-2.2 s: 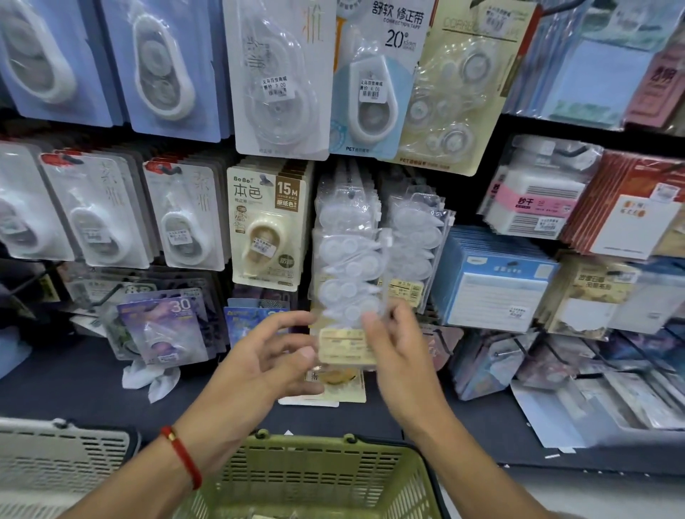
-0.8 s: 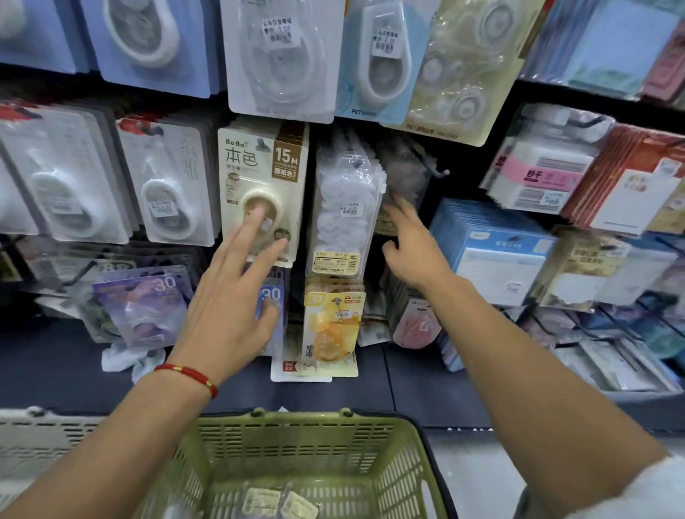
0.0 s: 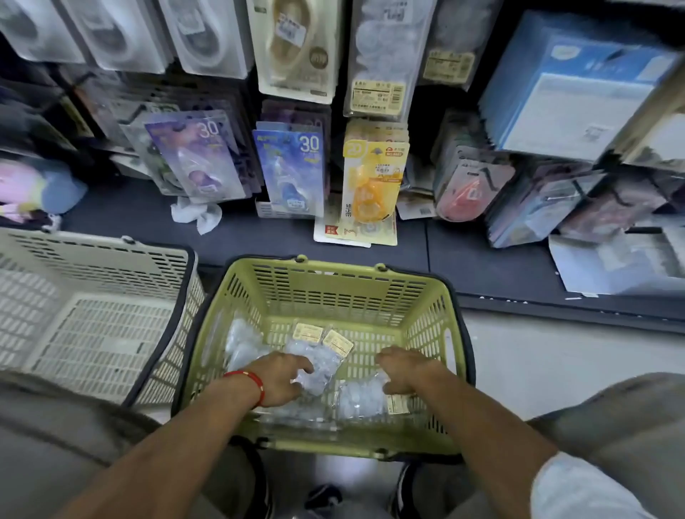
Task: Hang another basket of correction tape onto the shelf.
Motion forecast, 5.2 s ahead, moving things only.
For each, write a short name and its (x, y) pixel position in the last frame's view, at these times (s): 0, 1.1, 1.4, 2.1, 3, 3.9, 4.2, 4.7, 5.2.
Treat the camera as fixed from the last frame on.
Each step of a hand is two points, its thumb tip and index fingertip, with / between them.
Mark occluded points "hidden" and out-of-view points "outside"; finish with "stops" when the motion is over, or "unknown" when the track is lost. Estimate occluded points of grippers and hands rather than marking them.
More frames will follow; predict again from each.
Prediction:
clear correction tape pack with yellow label: (300, 414) (284, 412) (298, 396) (348, 358) (348, 253) (512, 29) (522, 28) (476, 107) (508, 78)
clear correction tape pack with yellow label: (369, 398) (243, 327) (244, 328) (291, 319) (300, 246) (305, 86) (308, 96) (311, 102) (303, 96)
left hand: (298, 386)/(310, 368) (239, 334)/(229, 322) (241, 335)/(231, 320) (285, 335)/(281, 308) (342, 271)/(317, 239) (320, 102)/(284, 64) (321, 114)/(285, 73) (326, 123)/(293, 75) (317, 115)/(282, 67)
right hand: (387, 385)/(383, 359) (304, 432)/(302, 403) (318, 396)/(314, 388) (357, 327)/(366, 327) (353, 249)/(355, 252) (535, 12)/(515, 28) (545, 38)/(531, 10) (502, 39)/(501, 32) outside/(559, 15)

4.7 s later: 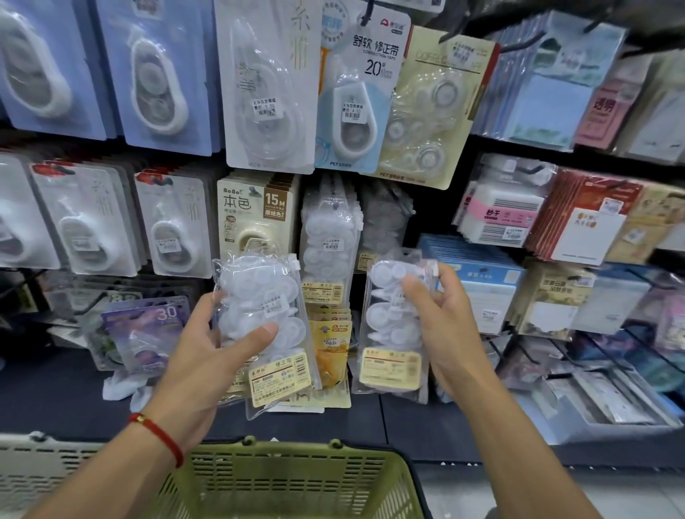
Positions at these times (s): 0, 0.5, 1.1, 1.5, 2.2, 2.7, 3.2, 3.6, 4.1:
clear correction tape pack with yellow label: (394, 324) (413, 303) (409, 278) (388, 238) (388, 238) hidden hidden hidden hidden
clear correction tape pack with yellow label: (265, 330) (259, 327) (259, 327) (273, 334) (338, 330) (410, 275) (411, 267) (387, 232) (387, 232)
clear correction tape pack with yellow label: hidden hidden hidden hidden (271, 336) (271, 333) (270, 333) (274, 337) (355, 308)
left hand: (278, 335)/(252, 291) (270, 331)/(243, 287) (279, 333)/(245, 288) (285, 346)/(263, 299) (283, 335)/(271, 308) (278, 334)/(265, 304) (276, 333)/(262, 301) (283, 340)/(268, 307) (268, 322)/(267, 303)
right hand: (404, 276)/(403, 269) (428, 229)/(437, 264) (423, 211)/(429, 238) (344, 314)/(342, 310) (354, 292)/(353, 312) (426, 239)/(416, 250) (419, 232)/(414, 259) (355, 301)/(356, 306) (378, 289)/(376, 304)

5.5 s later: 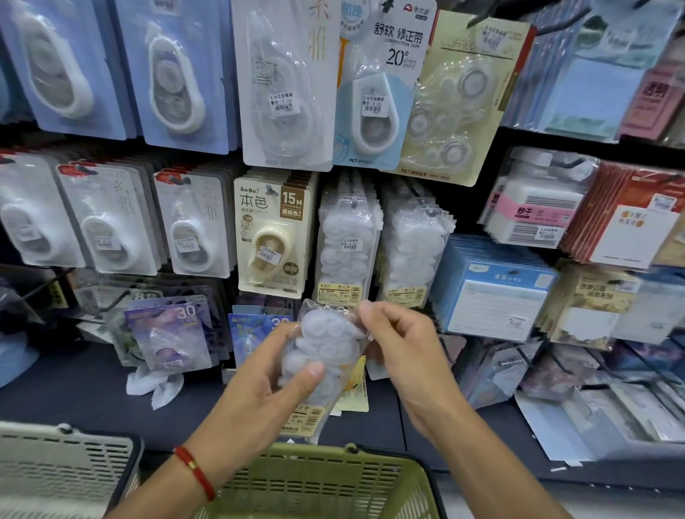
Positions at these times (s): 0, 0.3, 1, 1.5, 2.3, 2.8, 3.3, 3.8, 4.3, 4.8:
clear correction tape pack with yellow label: (319, 367) (361, 342) (418, 280) (404, 305) stops
clear correction tape pack with yellow label: hidden hidden hidden outside outside outside outside outside outside (366, 450)
clear correction tape pack with yellow label: hidden hidden hidden outside outside outside outside outside outside (293, 454)
left hand: (318, 368)/(326, 332) (322, 366)/(319, 334) (294, 359)/(299, 330) (197, 474)/(205, 444) outside outside outside outside outside outside/(240, 517)
right hand: (361, 302)/(347, 323) (405, 278)/(398, 281) (451, 214)/(444, 218) (314, 464)/(304, 451) outside outside outside outside outside (368, 451)/(376, 432)

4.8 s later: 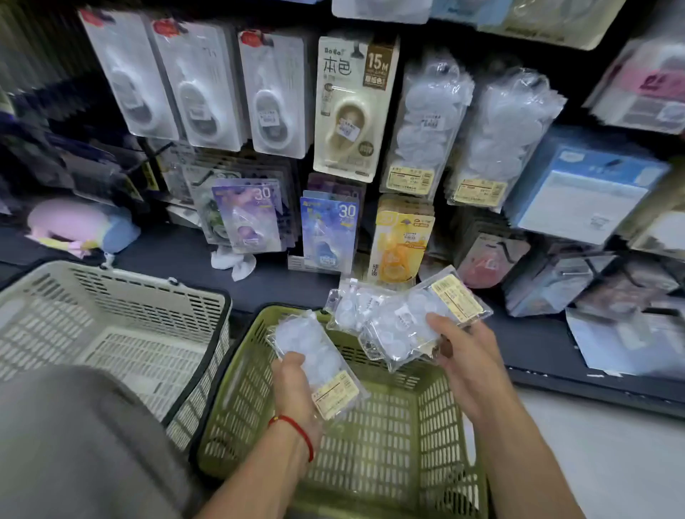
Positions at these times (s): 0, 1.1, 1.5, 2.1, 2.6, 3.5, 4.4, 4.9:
clear correction tape pack with yellow label: (423, 318) (409, 299) (521, 172) (506, 160) (492, 131) hidden hidden hidden
clear correction tape pack with yellow label: (362, 307) (361, 278) (383, 187) (376, 172) (369, 172) (523, 148) (505, 126) hidden
clear correction tape pack with yellow label: (316, 366) (324, 267) (343, 164) (330, 146) (322, 154) (376, 181) (399, 188) (523, 151)
left hand: (304, 354)/(311, 356) (386, 304)/(347, 267) (382, 225)/(348, 167) (373, 213)/(339, 160) (373, 207)/(341, 160) (396, 180)/(369, 156) (417, 173)/(383, 158) (397, 208)/(382, 173)
right hand: (424, 318)/(431, 307) (406, 264)/(410, 283) (554, 152)/(543, 173) (530, 155)/(539, 161) (486, 183)/(473, 148) (535, 148)/(520, 160) (424, 196)/(421, 204) (551, 158)/(538, 164)

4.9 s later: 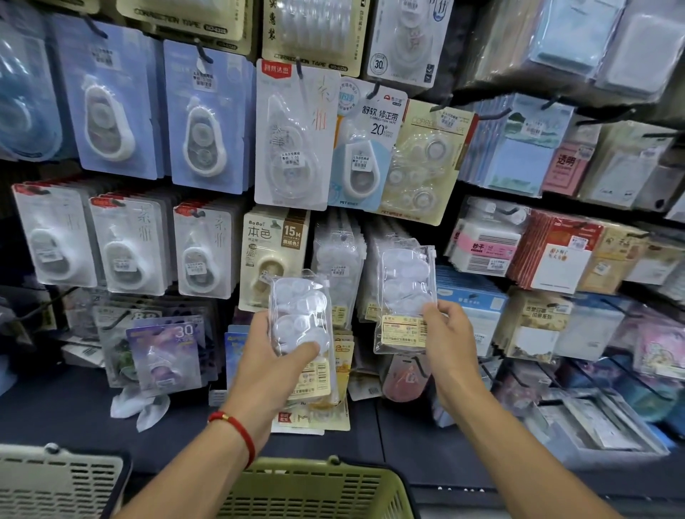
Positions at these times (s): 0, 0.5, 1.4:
clear correction tape pack with yellow label: (302, 337) (302, 337) (401, 297)
left hand: (315, 347)/(299, 318) (313, 345)/(302, 317) (372, 377)/(371, 314)

